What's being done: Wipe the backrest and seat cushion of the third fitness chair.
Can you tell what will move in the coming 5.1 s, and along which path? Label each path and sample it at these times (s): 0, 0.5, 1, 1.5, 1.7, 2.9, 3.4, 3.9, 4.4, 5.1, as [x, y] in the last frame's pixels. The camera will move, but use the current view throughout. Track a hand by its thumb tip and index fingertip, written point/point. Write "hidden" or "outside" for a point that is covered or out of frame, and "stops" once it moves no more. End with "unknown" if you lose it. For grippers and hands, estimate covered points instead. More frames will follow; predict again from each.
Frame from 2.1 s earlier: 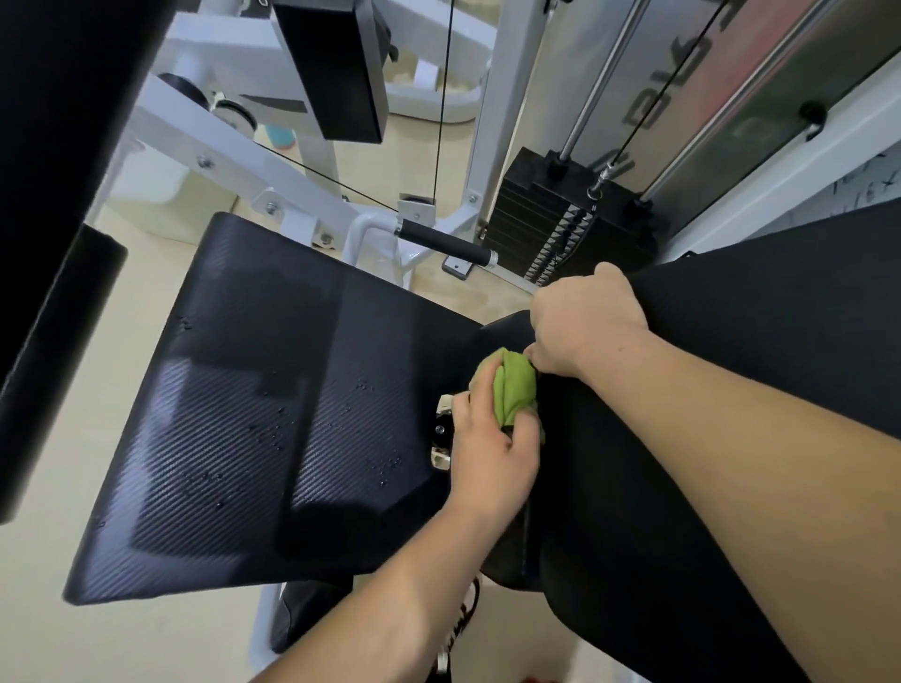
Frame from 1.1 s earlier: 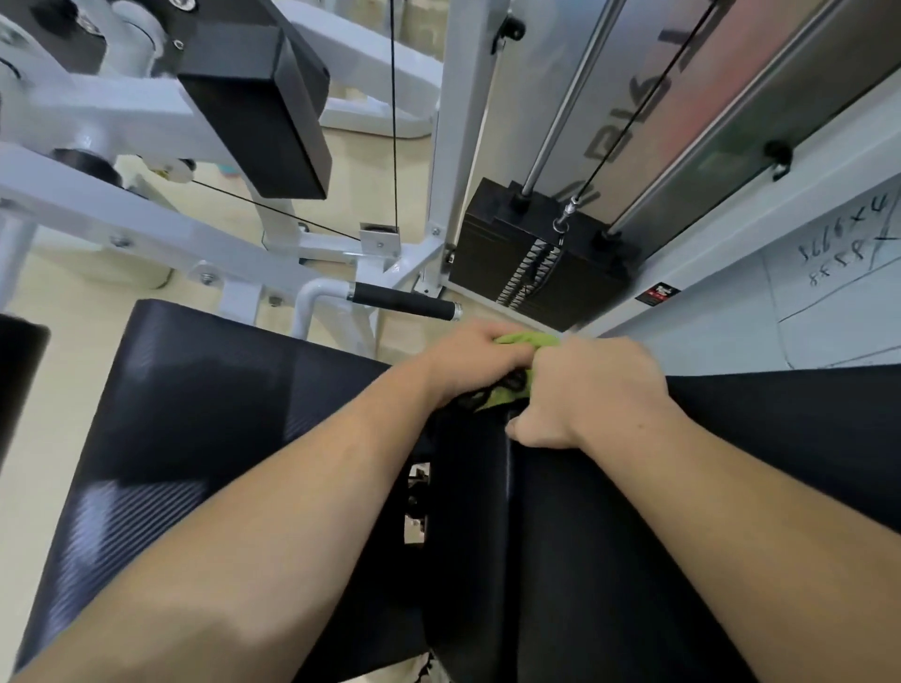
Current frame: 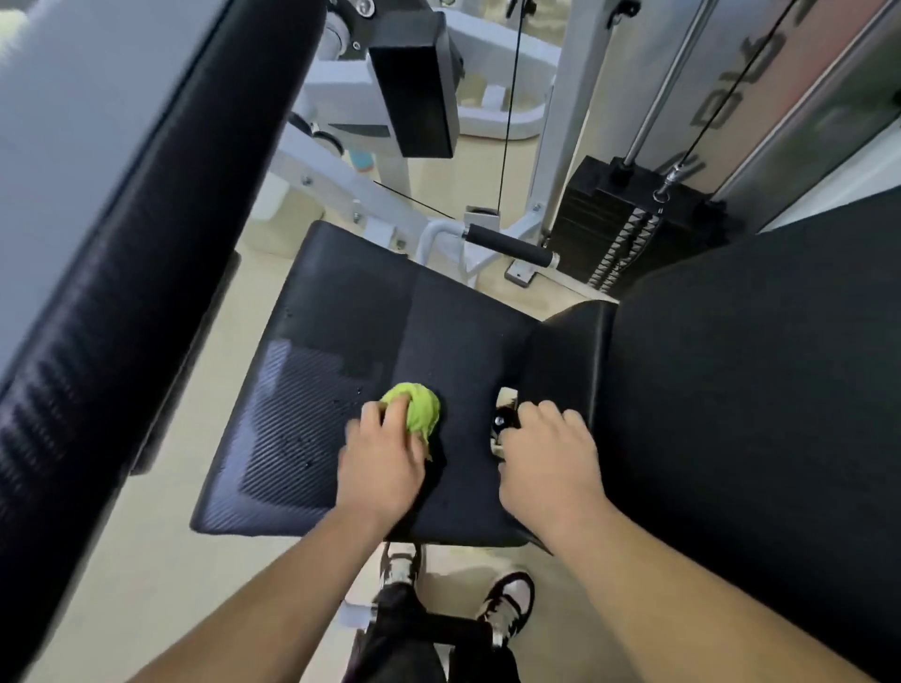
green towel with black trim: [412, 410] [461, 477] [523, 531] [569, 601] [450, 510] [425, 464] [405, 502] [445, 346] [387, 403] [363, 449]
left hand: [415, 440]/[405, 404] [459, 487]/[447, 461] [548, 565]/[505, 526] [579, 610]/[585, 590] [457, 537]/[442, 507] [353, 513]/[358, 438] [360, 462]/[326, 376] [362, 457]/[322, 361] [363, 444]/[299, 366] [306, 425]/[270, 382]
right hand: [502, 460]/[506, 442] [496, 566]/[494, 561] [619, 580]/[601, 583] [634, 608]/[609, 612] [528, 616]/[523, 643] [426, 481]/[450, 458] [371, 556]/[412, 519] [430, 373]/[464, 358] [389, 420]/[413, 398] [387, 473]/[372, 446]

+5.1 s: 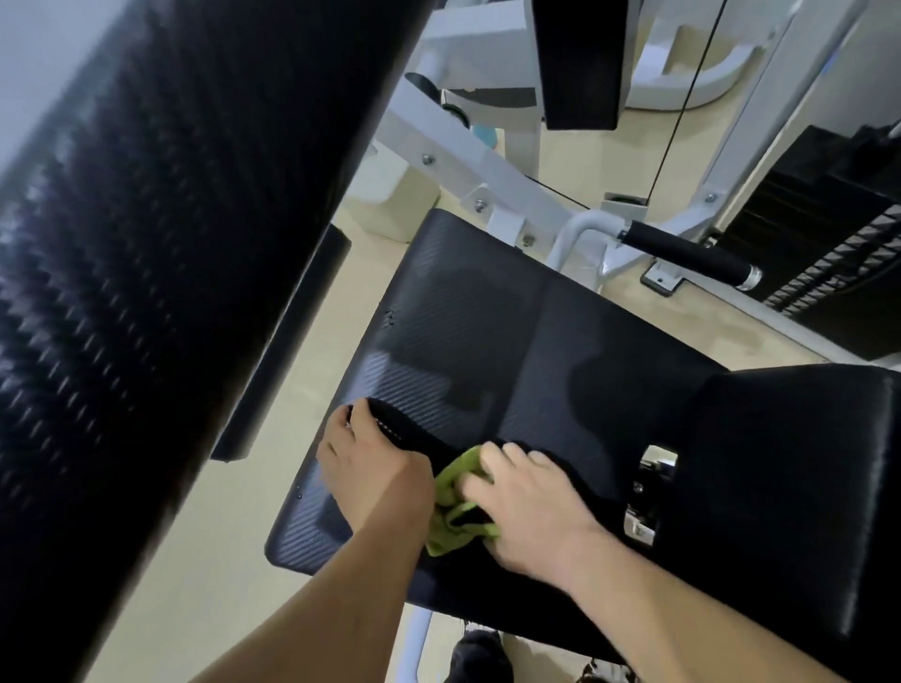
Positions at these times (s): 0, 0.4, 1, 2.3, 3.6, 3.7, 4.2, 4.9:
green towel with black trim: [459, 504] [621, 343] [625, 288] [703, 329] [468, 571] [500, 511] [623, 568] [460, 616]
left hand: [396, 467]/[361, 404] [506, 385]/[477, 319] [537, 382]/[500, 272] [677, 347]/[699, 318] [448, 604]/[475, 543] [481, 532]/[502, 484] [602, 613]/[632, 564] [453, 663]/[465, 606]
right hand: [487, 544]/[471, 503] [598, 378]/[638, 358] [622, 298]/[660, 292] [710, 365]/[721, 362] [572, 622]/[590, 562] [572, 618]/[591, 552] outside outside

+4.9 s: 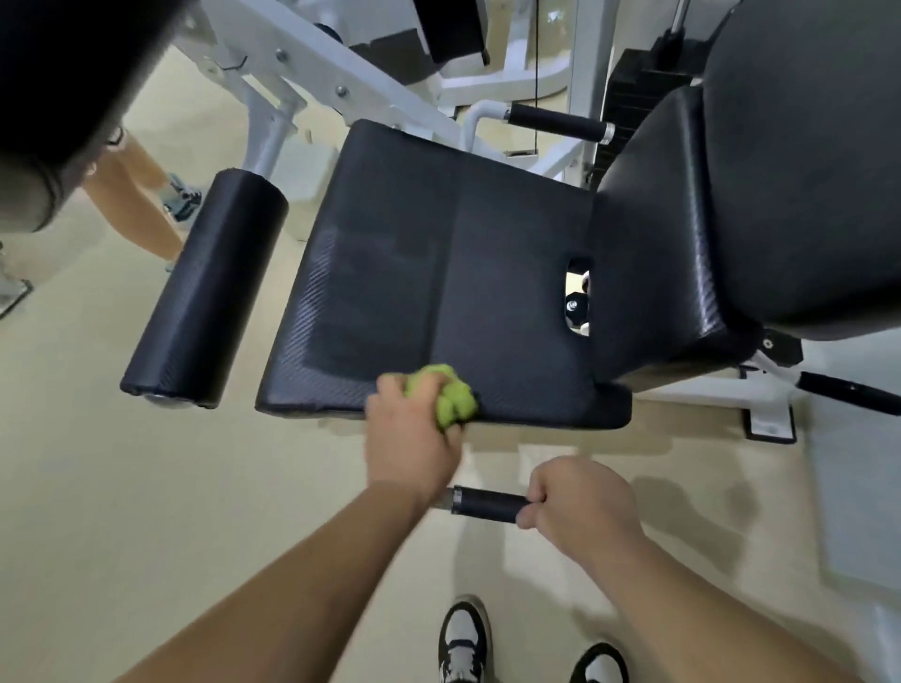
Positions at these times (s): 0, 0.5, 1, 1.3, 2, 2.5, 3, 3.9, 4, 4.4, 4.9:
green towel with black trim: [446, 396] [445, 393] [335, 521] [232, 531] [31, 415] [114, 323] [276, 358] [345, 132] [333, 135] [299, 230] [160, 397]
left hand: [449, 433]/[449, 390] [433, 436]/[446, 384] [321, 515]/[340, 493] [207, 529]/[249, 492] [1, 418]/[46, 353] [94, 317]/[147, 271] [250, 367]/[292, 358] [332, 162]/[349, 125] [324, 163]/[329, 127] [293, 254]/[300, 218] [154, 400]/[178, 387]
right hand: [518, 505]/[533, 499] [531, 507]/[540, 515] [449, 517]/[457, 555] [362, 503]/[346, 547] [194, 469]/[194, 455] [141, 389]/[198, 383] [217, 368]/[241, 364] [259, 350]/[258, 362] [259, 347]/[260, 364] [269, 346]/[287, 379] [193, 363]/[215, 382]

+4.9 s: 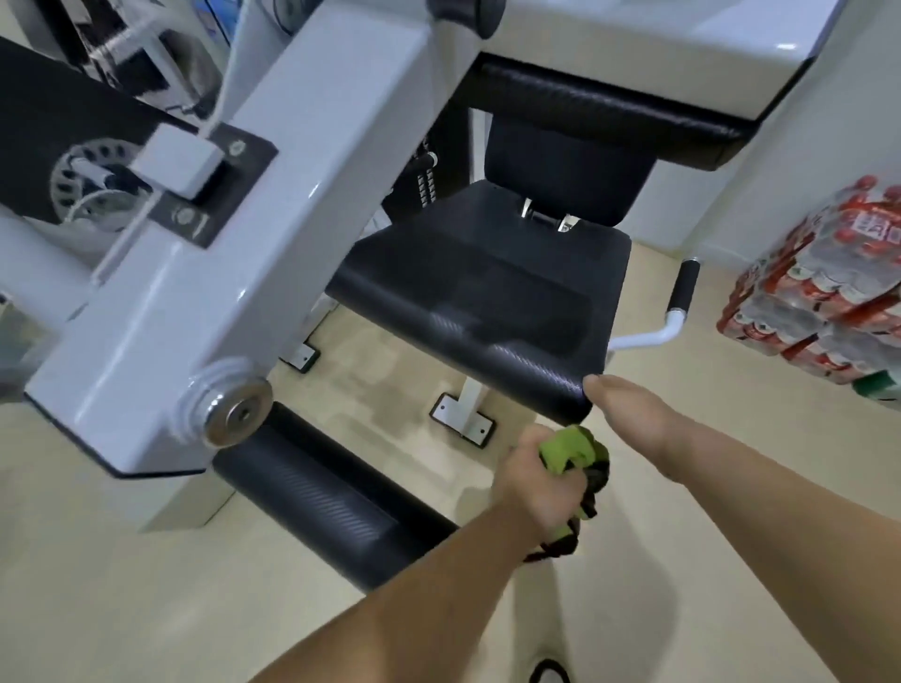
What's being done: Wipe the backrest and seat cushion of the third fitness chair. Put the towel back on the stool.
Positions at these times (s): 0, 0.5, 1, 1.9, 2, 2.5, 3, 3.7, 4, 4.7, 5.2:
green towel with black trim: [573, 473] outside outside outside outside outside [27, 470] [138, 458] [115, 463] [94, 434] [83, 425]
left hand: [576, 477]/[567, 452] outside/[379, 591] outside outside outside outside [7, 441]/[16, 441] [111, 459]/[104, 453] [98, 432]/[84, 432] [61, 392]/[73, 381] [63, 395]/[48, 388]
right hand: [588, 381]/[585, 401] [363, 591]/[376, 600] outside/[2, 601] outside outside outside [67, 481]/[74, 478] [161, 475]/[171, 484] [159, 455]/[156, 459] [128, 433]/[134, 423] [117, 430]/[113, 434]

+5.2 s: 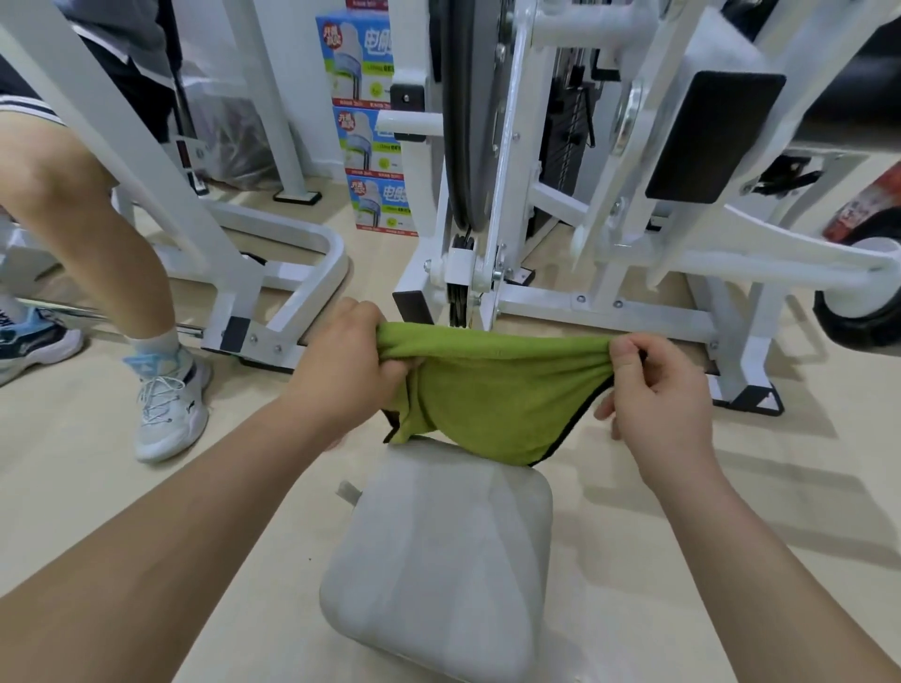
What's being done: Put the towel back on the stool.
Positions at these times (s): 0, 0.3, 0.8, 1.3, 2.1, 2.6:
green towel with black trim: [490, 387] [464, 398] [480, 379] [429, 531] [436, 534] [409, 507]
left hand: [409, 354]/[380, 343] [373, 355]/[369, 332] [361, 313]/[387, 294] [338, 510]/[325, 515] [387, 496]/[351, 500] [370, 449]/[354, 440]
right hand: [623, 341]/[607, 358] [563, 371]/[583, 346] [582, 345]/[579, 352] [517, 565]/[536, 560] [512, 502]/[544, 484] [449, 483]/[450, 505]

